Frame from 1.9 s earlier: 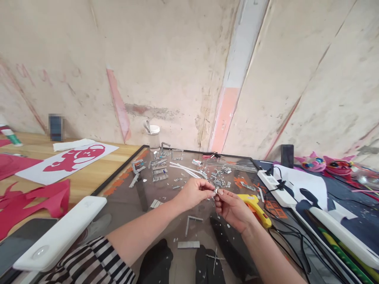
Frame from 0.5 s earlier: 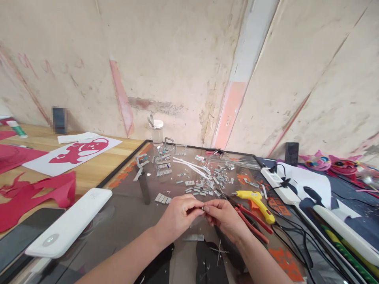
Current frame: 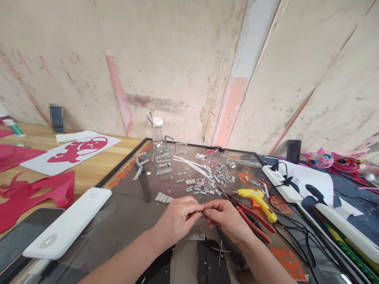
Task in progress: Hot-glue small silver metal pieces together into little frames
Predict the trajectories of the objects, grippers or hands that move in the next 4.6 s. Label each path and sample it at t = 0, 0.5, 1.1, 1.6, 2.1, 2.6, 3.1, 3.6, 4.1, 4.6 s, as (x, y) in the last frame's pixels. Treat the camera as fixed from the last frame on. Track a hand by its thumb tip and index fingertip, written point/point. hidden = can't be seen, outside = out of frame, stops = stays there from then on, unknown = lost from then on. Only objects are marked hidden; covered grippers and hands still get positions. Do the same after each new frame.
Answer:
small whitish round piece: (203, 211) (202, 207) (203, 209) (205, 209) (196, 201) (190, 189) hidden hidden hidden hidden
left hand: (200, 211)/(209, 213) (197, 212)/(207, 215) (199, 212)/(208, 208) (204, 213)/(207, 210) (196, 202)/(198, 198) (185, 190)/(187, 191) (184, 195)/(187, 198) (186, 196)/(189, 199) (187, 199)/(189, 202) (185, 201)/(189, 203)
right hand: (203, 211)/(199, 210) (200, 211)/(195, 208) (202, 210)/(199, 209) (205, 208)/(201, 209) (216, 201)/(211, 201) (220, 201)/(217, 202) (212, 201)/(210, 206) (213, 201)/(211, 203) (215, 202)/(210, 200) (215, 198)/(211, 198)

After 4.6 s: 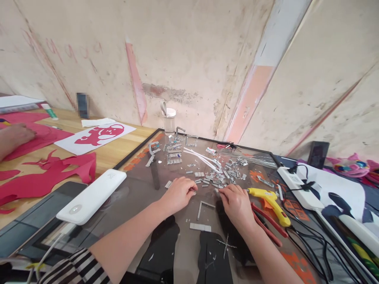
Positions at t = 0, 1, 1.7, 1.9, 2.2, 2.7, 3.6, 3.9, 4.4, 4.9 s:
small whitish round piece: hidden (207, 199) (197, 178) (199, 181) (198, 180) (202, 181) (217, 203) stops
left hand: (193, 191)/(197, 194) (207, 202)/(207, 197) (194, 185)/(198, 185) (198, 185)/(199, 187) (199, 183)/(199, 187) (202, 185)/(204, 187) (202, 194)/(206, 191) (202, 200)/(206, 196) (202, 201)/(206, 198) (201, 202)/(205, 199)
right hand: (223, 192)/(219, 192) (209, 205)/(206, 202) (221, 195)/(221, 199) (221, 198)/(219, 200) (220, 201)/(216, 203) (210, 204)/(209, 203) (230, 193)/(230, 187) (229, 194)/(230, 191) (231, 194)/(233, 182) (233, 193)/(234, 185)

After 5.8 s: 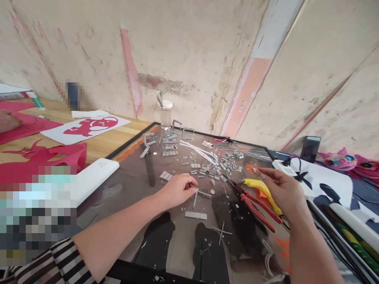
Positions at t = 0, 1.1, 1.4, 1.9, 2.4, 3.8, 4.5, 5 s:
yellow hot glue gun: (261, 189) (272, 178) (274, 173) (254, 191) (248, 193) (230, 203) (224, 207) (224, 206)
left hand: (196, 189)/(197, 189) (182, 220)/(184, 211) (181, 212)/(184, 211) (181, 209)/(184, 211) (184, 199)/(186, 205) (181, 213)/(182, 206) (187, 213)/(189, 213) (188, 214)/(189, 215)
right hand: (261, 175)/(258, 171) (273, 189)/(276, 186) (268, 188)/(267, 180) (249, 204)/(247, 207) (245, 207)/(246, 213) (230, 215)/(226, 216) (224, 216)/(220, 214) (225, 217)/(222, 217)

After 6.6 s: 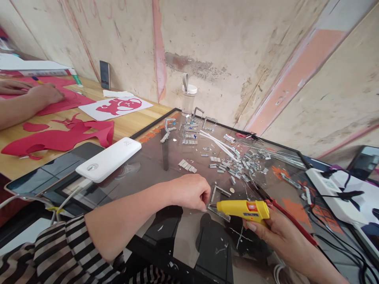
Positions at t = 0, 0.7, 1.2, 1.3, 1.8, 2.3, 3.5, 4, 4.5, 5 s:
yellow hot glue gun: (247, 210) (247, 210) (248, 211) (249, 211) (246, 211) (247, 209) (300, 201) (286, 195) (291, 202) (291, 202)
left hand: (204, 209)/(204, 208) (204, 211)/(204, 208) (203, 209)/(204, 208) (203, 209)/(204, 208) (204, 209)/(204, 208) (204, 210)/(204, 208) (205, 209)/(203, 208) (200, 194)/(208, 191) (201, 195)/(215, 186) (202, 197)/(215, 189)
right hand: (248, 224)/(246, 222) (248, 222)/(249, 227) (249, 223)/(247, 225) (249, 223)/(248, 226) (247, 223)/(253, 232) (246, 221)/(244, 222) (303, 195)/(297, 196) (278, 193)/(280, 192) (221, 215)/(219, 216) (222, 210)/(217, 211)

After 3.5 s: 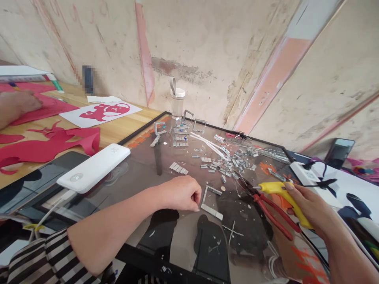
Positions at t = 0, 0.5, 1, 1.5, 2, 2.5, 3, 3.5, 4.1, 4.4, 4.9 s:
yellow hot glue gun: (284, 193) (271, 189) (276, 194) stops
long flat silver metal strip: (212, 212) (212, 212) (206, 208) (207, 207) (206, 205) (206, 204) (206, 204) (208, 205) stops
left hand: (196, 210)/(195, 209) (192, 196)/(200, 192) (193, 197)/(206, 187) (193, 198)/(206, 189) (195, 195)/(209, 188) (196, 196)/(208, 188) (197, 204)/(209, 187) (198, 201)/(209, 187) (200, 206)/(209, 187) (202, 205)/(209, 187) (202, 204)/(209, 187)
right hand: (286, 188)/(281, 188) (264, 187)/(266, 187) (212, 214)/(211, 216) (213, 209)/(209, 211) (213, 207)/(209, 211) (212, 206)/(210, 210) (213, 205)/(210, 209) (213, 208)/(209, 208) (216, 207)/(216, 212) stops

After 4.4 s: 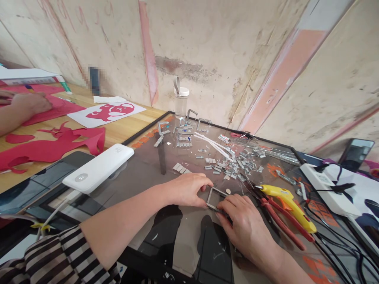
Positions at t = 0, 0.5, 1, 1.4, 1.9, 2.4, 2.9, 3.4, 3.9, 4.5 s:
left hand: (206, 208)/(214, 190) (206, 207)/(213, 189) (206, 208)/(214, 190) (206, 211)/(214, 189) (208, 208)/(213, 191) (209, 210)/(213, 189) (207, 215)/(215, 187) (209, 211)/(214, 191) (206, 212)/(218, 185) (208, 208)/(221, 188)
right hand: (221, 210)/(220, 214) (221, 210)/(220, 214) (223, 211)/(220, 214) (223, 213)/(219, 215) (225, 212)/(222, 216) (225, 212)/(222, 215) (225, 213)/(221, 215) (225, 212)/(222, 216) (238, 204)/(232, 199) (227, 216)/(224, 213)

